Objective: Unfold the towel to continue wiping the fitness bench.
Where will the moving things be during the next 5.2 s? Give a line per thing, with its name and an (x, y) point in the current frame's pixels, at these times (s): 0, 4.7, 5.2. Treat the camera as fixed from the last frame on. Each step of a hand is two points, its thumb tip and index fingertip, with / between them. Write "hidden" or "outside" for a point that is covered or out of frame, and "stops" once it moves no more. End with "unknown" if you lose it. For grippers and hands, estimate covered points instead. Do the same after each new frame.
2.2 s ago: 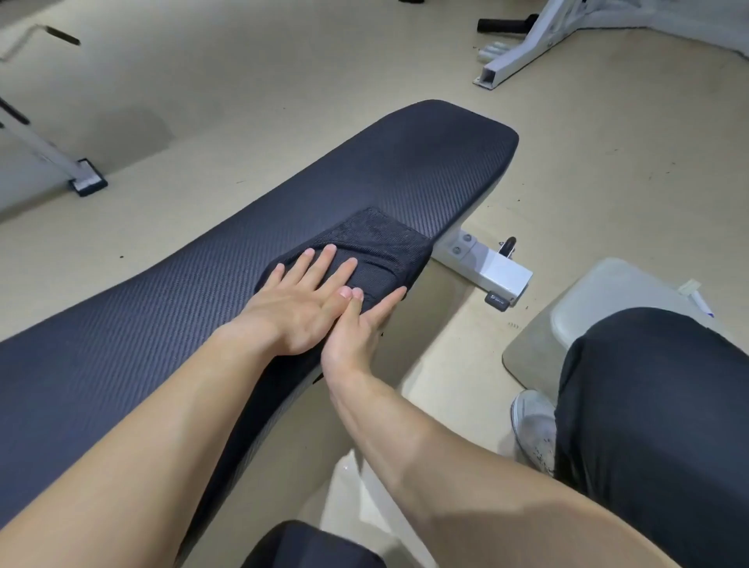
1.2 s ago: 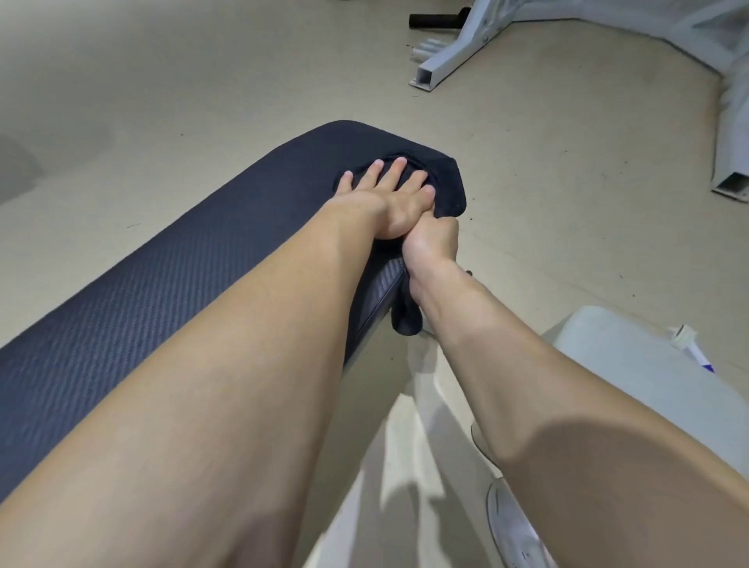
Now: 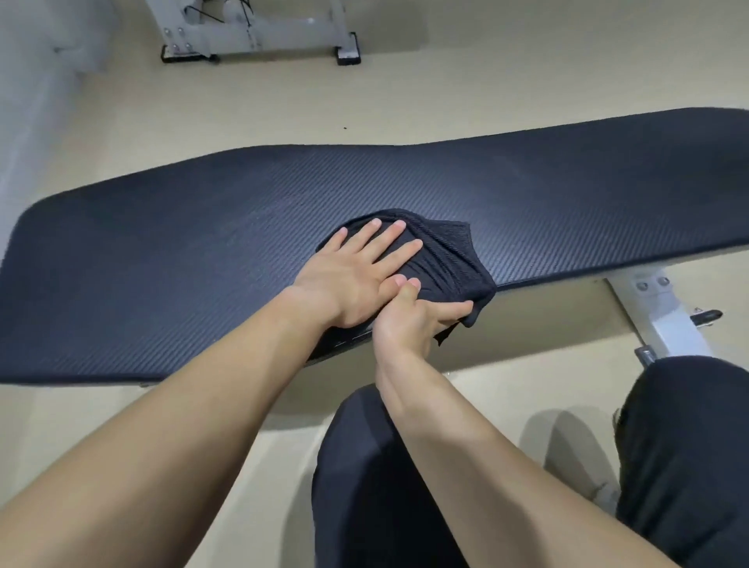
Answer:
black towel: (419, 263) (54, 322) (76, 254)
right hand: (420, 282)/(468, 303) outside (15, 202)/(39, 212)

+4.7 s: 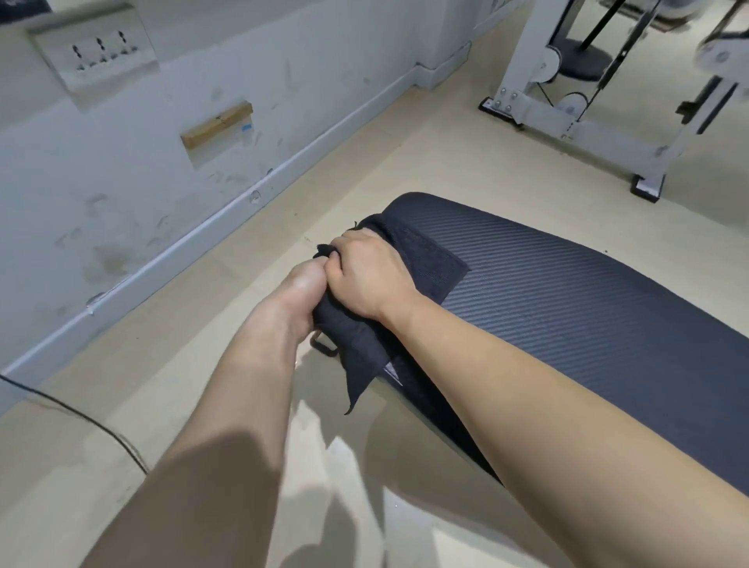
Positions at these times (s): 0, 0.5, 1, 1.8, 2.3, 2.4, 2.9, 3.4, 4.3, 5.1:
black towel: (380, 299) (401, 243) (413, 236) (401, 251) (488, 259) (518, 269) (587, 342) (631, 392) (432, 284) (490, 250)
right hand: (337, 253)/(342, 269) (406, 185)/(404, 196) (410, 181)/(416, 196) (384, 183)/(393, 203) (510, 206)/(500, 221) (544, 218)/(533, 234) (597, 303)/(606, 264) (658, 365)/(641, 309) (409, 260)/(396, 228) (518, 205)/(515, 237)

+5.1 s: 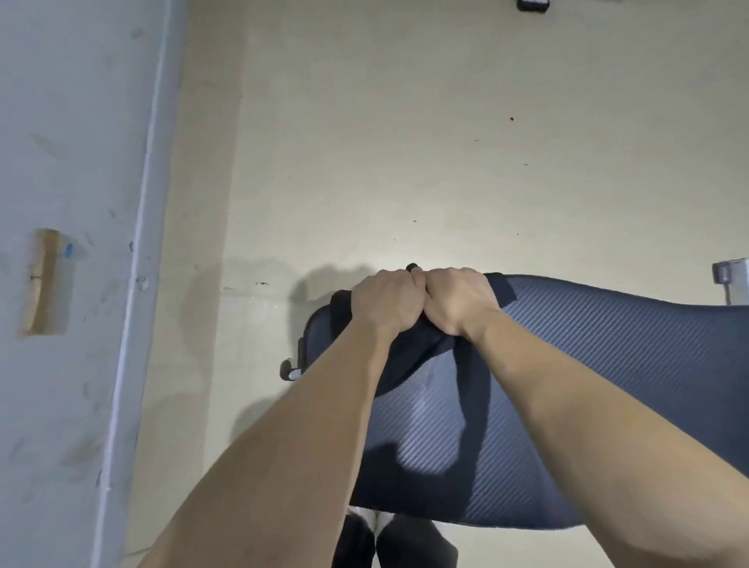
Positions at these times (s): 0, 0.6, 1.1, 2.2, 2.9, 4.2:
black towel: (415, 331) (398, 334) (360, 344) (594, 323) (647, 336) outside
left hand: (404, 272)/(406, 278) (391, 262)/(389, 303) (349, 271)/(362, 303) (635, 266)/(600, 294) (642, 313)/(650, 301) outside
right hand: (421, 272)/(431, 301) (395, 272)/(405, 304) (354, 288)/(364, 315) (626, 283)/(612, 311) (677, 290)/(659, 315) outside

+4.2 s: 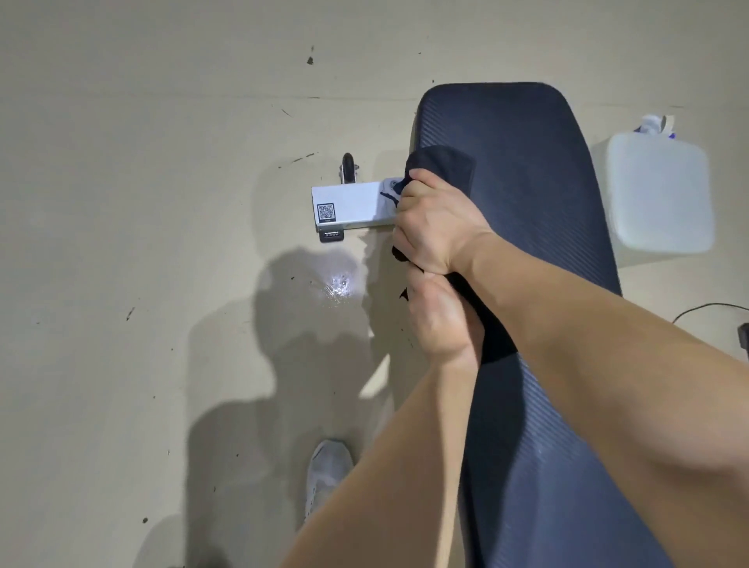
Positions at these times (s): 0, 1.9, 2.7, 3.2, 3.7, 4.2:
black towel: (456, 275) (450, 205) (540, 117) (542, 142) (463, 116) (521, 111)
left hand: (417, 264)/(414, 266) (420, 198)/(420, 203) (556, 79)/(533, 102) (573, 109)/(574, 123) (463, 81)/(460, 98) (531, 104)/(502, 103)
right hand: (402, 224)/(420, 235) (387, 172)/(406, 168) (564, 87)/(564, 104) (598, 127)/(587, 140) (461, 78)/(454, 95) (541, 72)/(534, 105)

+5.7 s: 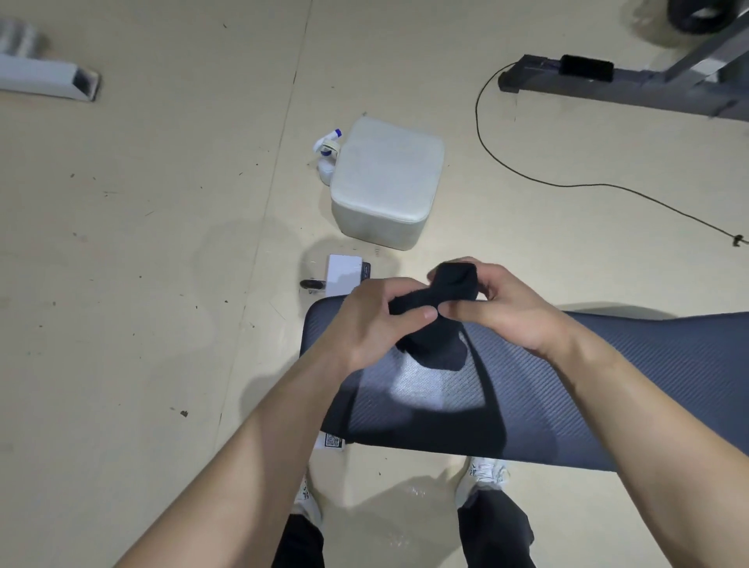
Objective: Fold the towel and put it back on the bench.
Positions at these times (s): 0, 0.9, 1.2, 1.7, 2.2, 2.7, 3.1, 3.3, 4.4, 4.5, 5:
black towel: (437, 316) (394, 386) (401, 367) (388, 337) (389, 342) (387, 342) (386, 340) (387, 343) (392, 352) (393, 352) (410, 343)
left hand: (431, 310)/(434, 301) (357, 336)/(359, 337) (352, 303)/(345, 301) (326, 296)/(349, 296) (333, 396)/(346, 378) (332, 377)/(317, 370) (332, 362)/(312, 361) (328, 361)/(313, 361) (323, 375)/(309, 375) (330, 374)/(310, 377) (392, 358)/(392, 324)
right hand: (439, 310)/(430, 289) (468, 325)/(463, 326) (458, 303)/(463, 310) (470, 295)/(452, 284) (465, 363)/(456, 353) (450, 332)/(478, 338) (444, 323)/(455, 327) (444, 327)/(457, 328) (476, 354)/(484, 353) (471, 355)/(482, 353) (421, 359)/(418, 333)

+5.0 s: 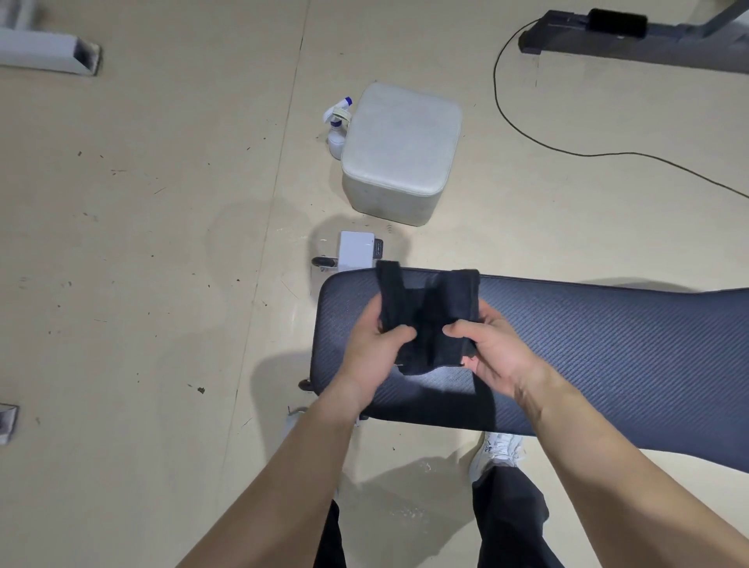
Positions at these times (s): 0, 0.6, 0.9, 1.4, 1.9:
black towel: (429, 316) (435, 305) (420, 315) (423, 242) (400, 143)
left hand: (411, 332)/(411, 297) (434, 336)/(443, 297) (408, 325)/(375, 250) (395, 243)/(394, 236) (377, 124)/(373, 122)
right hand: (441, 333)/(437, 306) (414, 318)/(411, 307) (425, 335)/(407, 327) (472, 243)/(461, 234) (434, 122)/(432, 117)

